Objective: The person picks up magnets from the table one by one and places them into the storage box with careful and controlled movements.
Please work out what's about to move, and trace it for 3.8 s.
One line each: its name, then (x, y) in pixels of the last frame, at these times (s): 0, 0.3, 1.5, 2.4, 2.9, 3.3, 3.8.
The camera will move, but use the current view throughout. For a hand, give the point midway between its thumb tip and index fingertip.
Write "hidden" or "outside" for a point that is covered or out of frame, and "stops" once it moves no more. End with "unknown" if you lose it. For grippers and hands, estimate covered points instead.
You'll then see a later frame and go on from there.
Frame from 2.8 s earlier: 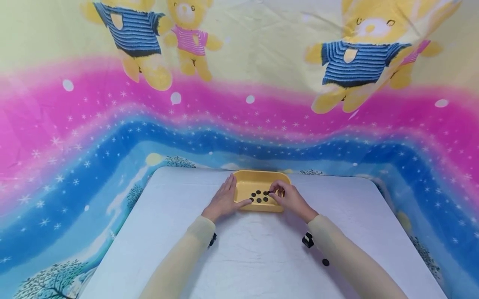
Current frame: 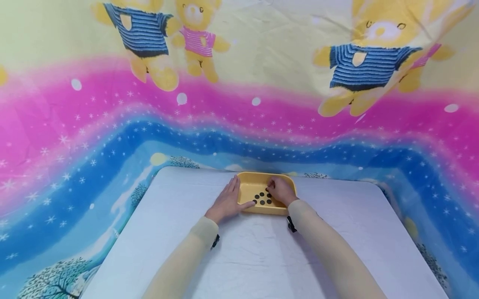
right hand: (270, 188) (271, 184) (288, 197) (317, 226) (326, 251) (329, 264) (330, 268)

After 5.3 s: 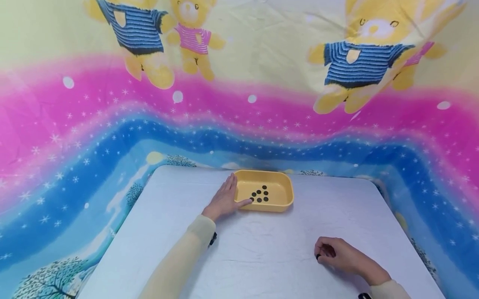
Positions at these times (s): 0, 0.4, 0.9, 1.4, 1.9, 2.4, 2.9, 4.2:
black round magnet: (318, 257) (308, 245) (294, 225) (282, 208) (269, 192) (260, 186) (254, 185) (252, 188)
right hand: (320, 259) (310, 246) (297, 227) (284, 210) (272, 193) (261, 187) (256, 186) (254, 188)

